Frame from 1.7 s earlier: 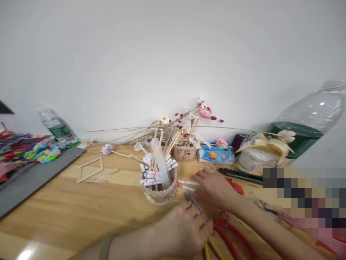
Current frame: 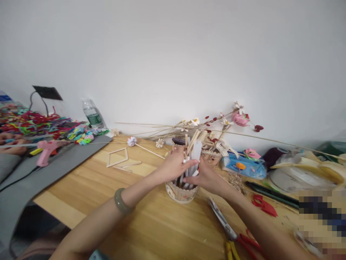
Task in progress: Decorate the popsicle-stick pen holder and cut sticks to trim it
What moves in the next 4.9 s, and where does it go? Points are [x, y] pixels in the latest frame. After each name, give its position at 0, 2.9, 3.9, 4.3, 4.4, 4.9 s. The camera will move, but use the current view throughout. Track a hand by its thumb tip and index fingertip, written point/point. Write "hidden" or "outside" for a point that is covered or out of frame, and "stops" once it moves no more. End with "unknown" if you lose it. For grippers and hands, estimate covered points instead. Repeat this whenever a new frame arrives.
left hand: [198, 161]/[192, 151] [195, 156]/[196, 148] [196, 173]/[188, 156] [200, 166]/[193, 155] [202, 167]/[195, 156] [201, 167]/[193, 152]
right hand: [184, 177]/[184, 160] [207, 166]/[200, 171] [204, 168]/[200, 167] [242, 157]/[242, 152] [239, 157]/[240, 154] [260, 156]/[269, 160]

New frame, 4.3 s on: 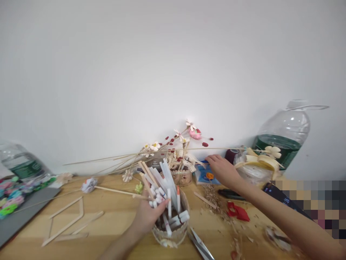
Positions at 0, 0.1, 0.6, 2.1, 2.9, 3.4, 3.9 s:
pink and green flower on a stick: hidden hidden hidden [205, 150] [214, 163] [210, 164] [210, 164]
pink flower on a stick: [195, 134] [195, 134] [195, 134] [195, 134] [195, 134] [209, 142] [209, 137]
left hand: [167, 196]/[160, 181] [169, 196]/[163, 182] [168, 196]/[159, 178] [168, 203]/[161, 176] [168, 200]/[160, 178] [163, 210]/[151, 173] [206, 186]/[216, 182]
right hand: [206, 166]/[205, 161] [204, 167]/[205, 162] [217, 163]/[224, 165] [213, 174]/[223, 189] [211, 174]/[214, 180] [202, 145]/[201, 145] [205, 136]/[203, 138]

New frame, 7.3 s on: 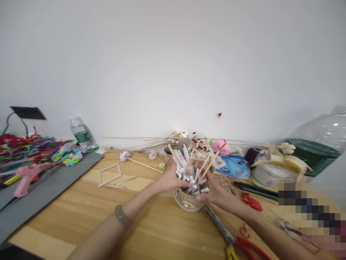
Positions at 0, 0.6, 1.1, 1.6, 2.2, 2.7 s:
popsicle-stick pen holder with lace trim: [190, 194] [201, 191] [205, 198] [206, 192] [202, 190] [203, 188]
pink and green flower on a stick: [213, 144] [214, 139] [215, 140] [218, 142] [221, 148] [223, 149]
pink flower on a stick: [221, 147] [225, 140] [226, 144] [229, 148] [231, 153] [233, 153]
left hand: [193, 187]/[189, 162] [205, 163]/[200, 158] [195, 164]/[190, 154] [209, 185]/[209, 176] [202, 173]/[205, 175] [195, 163]/[201, 160]
right hand: [197, 198]/[196, 166] [199, 171]/[197, 158] [199, 169]/[196, 165] unknown

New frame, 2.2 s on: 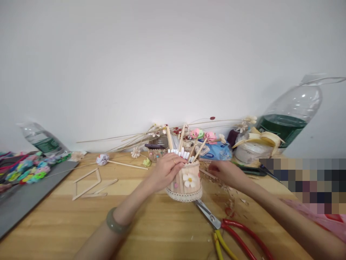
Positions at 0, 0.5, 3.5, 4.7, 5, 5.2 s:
red and yellow scissors: [220, 227] [220, 227] outside [329, 255] [323, 253] [318, 252]
short popsicle stick: [209, 174] hidden hidden [223, 190] [247, 216] [254, 231]
left hand: [183, 163]/[188, 164] [172, 155]/[178, 151] unknown
right hand: [208, 170]/[211, 170] [221, 167]/[223, 168] outside outside outside outside

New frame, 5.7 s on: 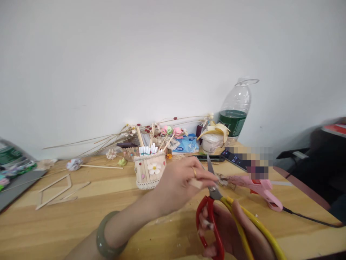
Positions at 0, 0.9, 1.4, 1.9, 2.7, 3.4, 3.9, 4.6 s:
red and yellow scissors: [218, 199] [224, 180] [226, 172] [228, 166] [219, 169] [210, 172] [212, 167] [215, 153]
short popsicle stick: [195, 183] [203, 214] [216, 213] [210, 210] [190, 186] [176, 169] [179, 171] [174, 166]
piece of twine: hidden [195, 242] [195, 250] [195, 241] [184, 209] [167, 204] stops
left hand: [212, 179]/[218, 180] [212, 202]/[208, 201] [224, 211]/[219, 209] [207, 204]/[208, 210] [200, 179]/[207, 191] [190, 176]/[202, 173] [193, 177]/[202, 167] [187, 172]/[198, 162]
right hand: [228, 199]/[205, 219] [235, 169]/[211, 182] unknown

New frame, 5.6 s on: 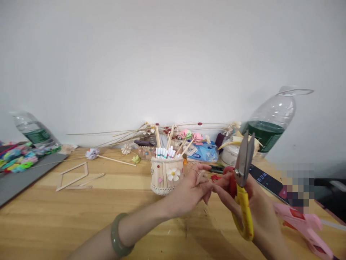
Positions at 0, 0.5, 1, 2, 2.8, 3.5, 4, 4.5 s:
red and yellow scissors: [241, 188] [238, 174] [237, 171] [215, 189] [216, 190] [219, 191] hidden hidden
short popsicle stick: [201, 178] [204, 183] [205, 176] [197, 164] [197, 165] [198, 164] [195, 165] [195, 165]
left hand: [218, 180]/[213, 171] [215, 201]/[216, 182] [205, 167]/[205, 175] [203, 162]/[200, 168] [203, 161]/[198, 170] [205, 162]/[197, 169] [202, 164]/[193, 168] [199, 166]/[192, 169]
right hand: [211, 187]/[224, 181] [212, 176]/[223, 172] [215, 173]/[219, 170] [203, 203]/[198, 183] [207, 201]/[202, 201] [207, 200]/[214, 206] unknown

